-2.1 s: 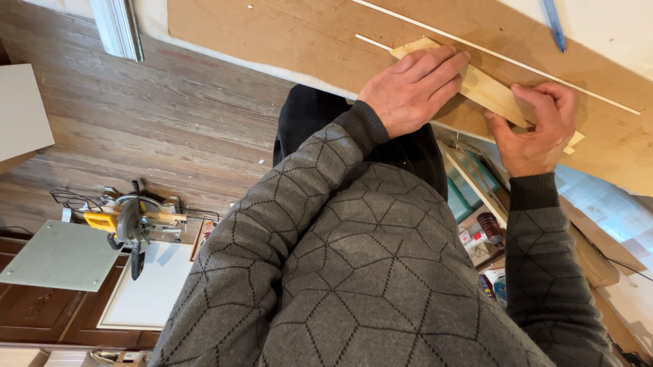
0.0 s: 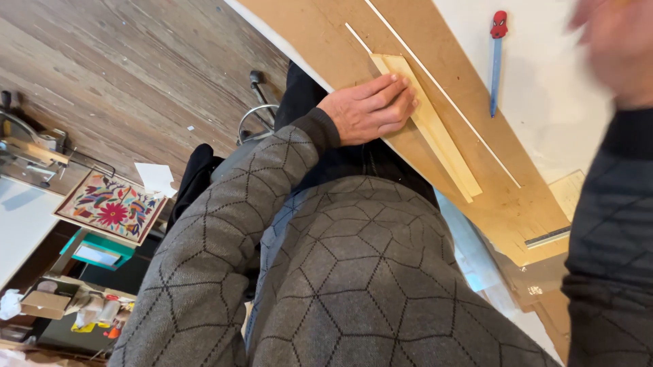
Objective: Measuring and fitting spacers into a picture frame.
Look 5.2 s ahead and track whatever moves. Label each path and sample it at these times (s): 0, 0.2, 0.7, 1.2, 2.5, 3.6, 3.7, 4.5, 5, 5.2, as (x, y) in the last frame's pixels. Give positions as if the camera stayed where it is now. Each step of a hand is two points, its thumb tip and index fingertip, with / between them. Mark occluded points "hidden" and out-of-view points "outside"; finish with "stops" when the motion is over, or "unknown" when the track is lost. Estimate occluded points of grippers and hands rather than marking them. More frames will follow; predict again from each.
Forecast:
mitred wooden moulding piece: (428, 124) (430, 124) (429, 123) (428, 124) (423, 121) (443, 160) (455, 172) (466, 183) stops
short white spacer strip: (365, 47) (365, 47) (365, 47) (365, 47) (365, 47) (365, 47) (365, 47) (366, 78) (350, 60) (335, 32)
orange and black utility knife: hidden (462, 55) (447, 61) (446, 60) hidden hidden hidden hidden outside outside
small white spacer offcut: hidden hidden hidden hidden (353, 24) (323, 44) (320, 46) (228, 77) hidden hidden
left hand: (390, 116)/(416, 98) (393, 111)/(416, 94) (390, 107)/(409, 92) (388, 106)/(409, 89) (386, 105)/(411, 86) (312, 49)/(312, 38) (302, 50)/(301, 41) (258, 56)/(256, 45) outside outside

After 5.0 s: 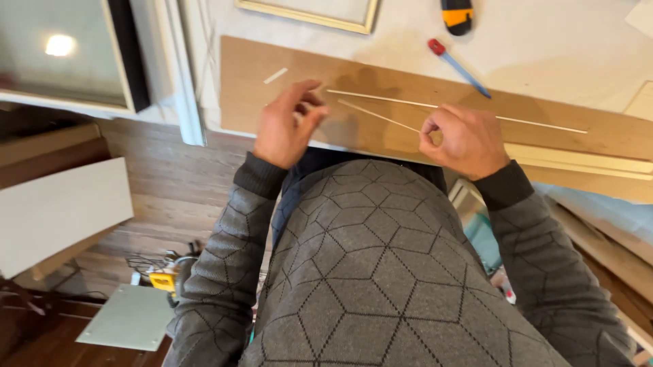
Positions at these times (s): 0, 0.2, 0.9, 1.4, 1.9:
short white spacer strip: (381, 117) (360, 109) outside outside hidden
left hand: (318, 103)/(313, 83) (318, 84)/(317, 69) outside outside outside
right hand: (426, 132)/(433, 133) (397, 115)/(404, 111) outside outside outside

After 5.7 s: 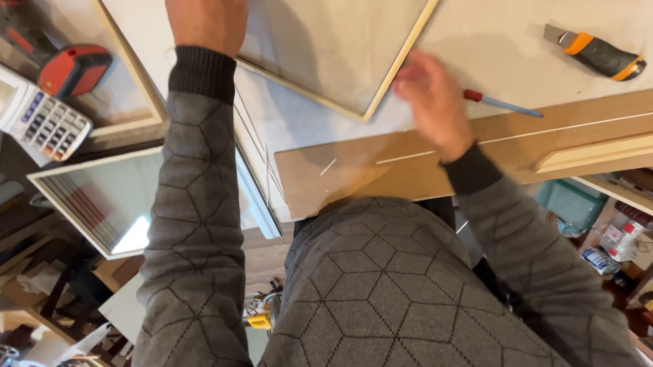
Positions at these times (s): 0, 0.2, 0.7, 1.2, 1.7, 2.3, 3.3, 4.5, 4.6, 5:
long white spacer strip: (515, 137) (515, 137) (515, 137) (507, 126) (498, 145) (441, 114) (407, 98) (426, 89) stops
light wooden picture frame with glass: hidden (336, 41) (341, 64) (334, 80) stops
right hand: (403, 86)/(403, 56) (430, 52)/(422, 20) (459, 79)/(461, 68) (468, 139)/(476, 134) (472, 152)/(478, 147) (478, 101)/(481, 98) (380, 103)/(385, 98) (416, 90)/(424, 89) stops

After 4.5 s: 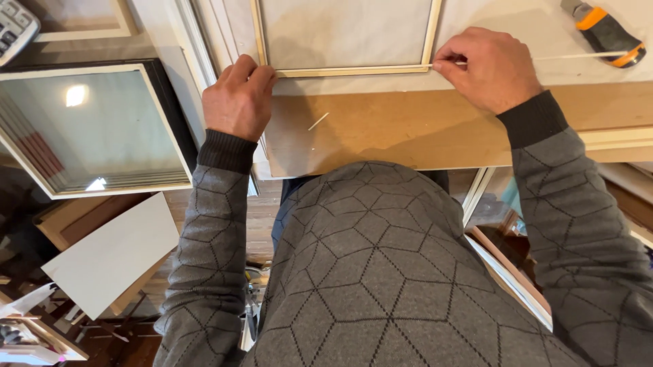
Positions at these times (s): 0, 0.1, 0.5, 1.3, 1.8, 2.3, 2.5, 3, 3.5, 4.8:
blue pen with red topper: (515, 86) (515, 86) (515, 86) (515, 86) (515, 86) (515, 86) (515, 86) (617, 88) (521, 117) (487, 97)
left hand: (273, 74)/(267, 81) (275, 75)/(268, 81) (375, 76)/(377, 67) (418, 69)/(411, 67) (419, 69)/(414, 68) (418, 68)/(413, 67) (417, 69)/(413, 67) (419, 67)/(415, 66) (422, 67)/(418, 66) (426, 63)/(419, 62)
right hand: (438, 63)/(446, 64) (437, 64)/(445, 65) (434, 64)/(443, 67) (452, 64)/(455, 63) (582, 52)/(585, 53) (606, 47)/(614, 53) (606, 73)/(613, 72) (609, 121)/(618, 115) (478, 95)/(481, 89) (437, 70)/(450, 69)

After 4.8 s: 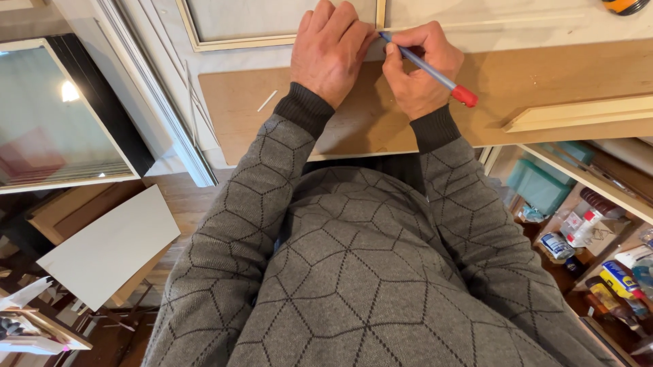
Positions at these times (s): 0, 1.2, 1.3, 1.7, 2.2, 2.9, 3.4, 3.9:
blue pen with red topper: (428, 69) (421, 70) (420, 70) (418, 68) (419, 71) (503, 64) outside outside
right hand: (389, 42)/(403, 39) (388, 43)/(401, 40) (387, 43)/(401, 40) (386, 40)/(399, 38) (387, 40)/(400, 39) (527, 83)/(543, 77) outside (478, 49)/(478, 33)

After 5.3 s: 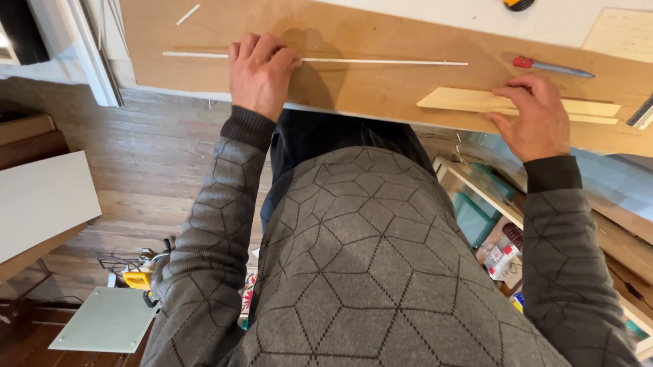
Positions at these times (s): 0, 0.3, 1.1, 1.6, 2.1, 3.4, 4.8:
mitred wooden moulding piece: (518, 105) (511, 107) (432, 78) (439, 72) (470, 52) (442, 76) (431, 68)
long white spacer strip: (314, 60) (315, 56) (291, 46) (216, 32) (321, 61) (306, 50) (309, 49)
left hand: (297, 63)/(292, 58) (295, 59)/(290, 56) (279, 48)/(275, 43) (218, 36)/(215, 42) (321, 61)/(323, 64) (295, 57)/(297, 45) (291, 57)/(296, 45)
right hand: (487, 121)/(500, 98) (487, 118)/(498, 99) (416, 90)/(417, 69) (440, 90)/(445, 65) (492, 79)/(496, 52) (427, 83)/(433, 61) (403, 85)/(407, 60)

